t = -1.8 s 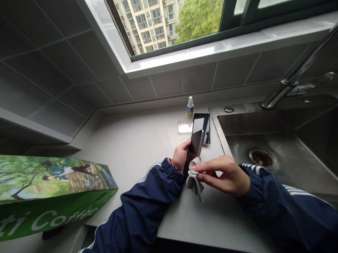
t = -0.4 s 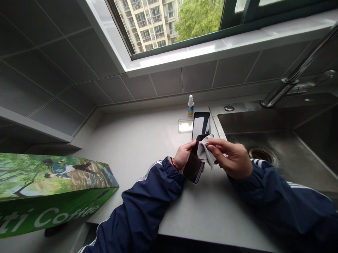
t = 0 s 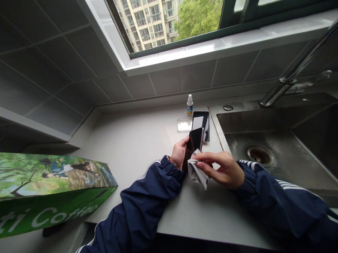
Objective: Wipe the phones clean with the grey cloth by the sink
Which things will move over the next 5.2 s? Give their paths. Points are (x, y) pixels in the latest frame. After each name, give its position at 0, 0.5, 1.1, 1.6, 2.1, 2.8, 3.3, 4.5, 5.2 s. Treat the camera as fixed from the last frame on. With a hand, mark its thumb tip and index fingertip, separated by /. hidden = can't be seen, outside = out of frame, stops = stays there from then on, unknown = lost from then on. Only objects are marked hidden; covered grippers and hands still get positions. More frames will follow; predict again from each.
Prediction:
pink smartphone: (194, 145) (188, 145) (187, 143) (188, 144) (186, 142) (188, 140) (188, 140) (185, 140) (191, 138)
grey cloth: (197, 170) (198, 167) (192, 161) stops
left hand: (189, 137)/(202, 138) (183, 134)/(196, 130) (180, 132)/(197, 131) (178, 132)/(197, 134) (178, 131)/(194, 129) (178, 129)/(191, 130) (182, 130)/(192, 128) (174, 128)/(189, 126) (195, 140)/(195, 126)
right hand: (200, 164)/(194, 160) (200, 162)/(195, 158) (194, 164)/(196, 155) (192, 165)/(199, 160) (197, 163)/(204, 162) (194, 163)/(204, 160) (195, 165)/(203, 164) (198, 160)/(201, 160) (197, 162)/(204, 164)

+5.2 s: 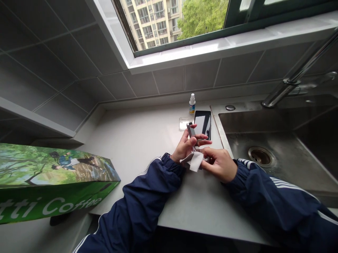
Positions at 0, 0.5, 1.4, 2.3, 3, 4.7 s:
pink smartphone: (192, 137) (189, 136) (192, 137) (194, 139) (200, 146) (201, 150)
grey cloth: (194, 161) (193, 161) (197, 158) (206, 141) (198, 137) (197, 146)
left hand: (196, 139)/(197, 125) (189, 134)/(192, 125) (195, 134)/(190, 125) (185, 130)/(203, 128) (192, 134)/(205, 131) (198, 137)/(207, 131)
right hand: (197, 160)/(204, 162) (198, 162)/(204, 166) (200, 161)/(204, 166) (210, 142)/(215, 140) (205, 146)/(199, 134) (204, 150)/(197, 141)

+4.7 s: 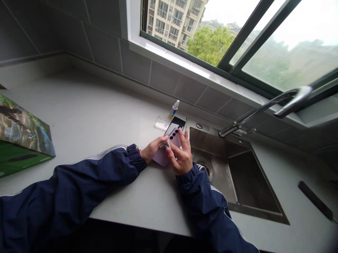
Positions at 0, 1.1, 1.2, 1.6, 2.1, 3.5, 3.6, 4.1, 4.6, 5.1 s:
pink smartphone: (167, 149) (167, 145) (168, 143) (167, 148) (168, 147) (168, 144) (168, 143) (167, 141) (168, 144) (169, 146)
grey cloth: (165, 144) (162, 145) (159, 149) (169, 137) (166, 140) (193, 141) (193, 143) (183, 147) (192, 140) (192, 147)
left hand: (169, 136)/(178, 134) (164, 130)/(178, 133) (163, 129)/(177, 132) (167, 135)/(174, 133) (167, 135)/(174, 136) (167, 134)/(175, 137) (166, 133)/(175, 135) (163, 131)/(173, 132) (167, 133)/(177, 136) (168, 134)/(178, 138)
right hand: (169, 150)/(167, 140) (163, 153)/(162, 140) (161, 156)/(159, 142) (170, 147)/(172, 133) (166, 150)/(168, 135) (186, 142)/(188, 141) (186, 142)/(186, 143) (189, 140)/(185, 144) (200, 139)/(199, 131) (201, 138)/(195, 137)

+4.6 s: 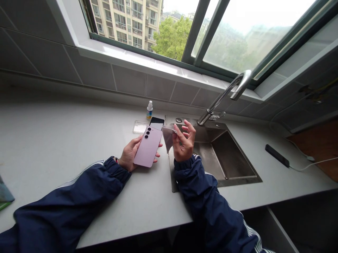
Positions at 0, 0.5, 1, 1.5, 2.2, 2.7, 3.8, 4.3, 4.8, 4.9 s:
pink smartphone: (148, 147) (149, 148) (148, 149) (149, 150) (148, 153) (149, 153) (142, 145) stops
grey cloth: (169, 137) (171, 144) (154, 148) (153, 134) (151, 142) (151, 140) (144, 152) (145, 150) (142, 152) (141, 152)
left hand: (143, 137)/(156, 136) (144, 137)/(158, 138) (142, 135)/(154, 134) (142, 135)/(155, 134) (142, 135)/(155, 135) (142, 134)/(155, 135) (124, 130)/(150, 132) stops
right hand: (176, 134)/(173, 127) (176, 133)/(172, 133) (160, 144)/(155, 140) (150, 151)/(152, 134) (144, 158)/(146, 138) (148, 153)/(150, 136) (138, 173)/(137, 169) (141, 170)/(136, 162) (139, 173)/(134, 163) (137, 176)/(132, 163)

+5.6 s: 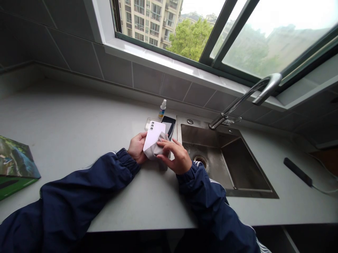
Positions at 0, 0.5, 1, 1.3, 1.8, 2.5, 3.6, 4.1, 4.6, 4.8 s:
pink smartphone: (154, 139) (153, 133) (153, 133) (153, 135) (153, 133) (155, 134) (147, 125) (153, 119) (150, 126) (150, 126)
grey cloth: (157, 147) (165, 147) (167, 149) (161, 153) (165, 154) (162, 156) (160, 157) (161, 157) (175, 151) (175, 152)
left hand: (151, 132)/(163, 131) (146, 125)/(159, 125) (147, 125)/(156, 127) (149, 126)/(156, 128) (149, 125)/(154, 127) (155, 130)/(153, 128) (153, 128)/(138, 105) (159, 123)/(144, 103) (154, 123)/(143, 109) (148, 130)/(146, 118)
right hand: (159, 156)/(159, 150) (169, 146)/(169, 143) (170, 143)/(171, 144) (169, 148)/(164, 144) (164, 149)/(164, 143) (163, 151)/(162, 144) (163, 147)/(161, 152) (165, 147)/(163, 150) (178, 138)/(179, 140) (171, 141)/(176, 135)

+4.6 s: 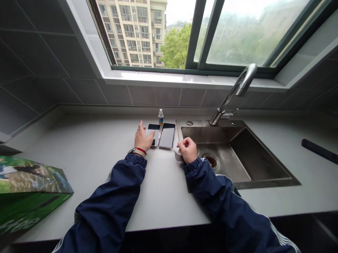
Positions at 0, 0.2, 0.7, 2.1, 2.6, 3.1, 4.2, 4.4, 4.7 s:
black smartphone: (167, 136) (167, 136) (167, 135) (164, 148) (165, 149) (165, 150) (166, 155) stops
grey cloth: (178, 153) (179, 154) hidden (177, 171) (181, 155) (185, 135) (167, 139) stops
left hand: (155, 131)/(144, 121) (151, 139)/(147, 129) (157, 146)/(148, 153) (156, 143)/(170, 142) (157, 142)/(174, 146) (157, 142)/(174, 145) (160, 143)/(175, 145) (159, 143)/(175, 146) (159, 142)/(174, 143)
right hand: (178, 141)/(180, 143) (173, 145)/(177, 138) (164, 141)/(176, 130) (171, 149)/(169, 151) (188, 150)/(184, 139) (186, 130)/(189, 127) (164, 154)/(163, 137) (164, 153)/(164, 137) (162, 157)/(162, 140)

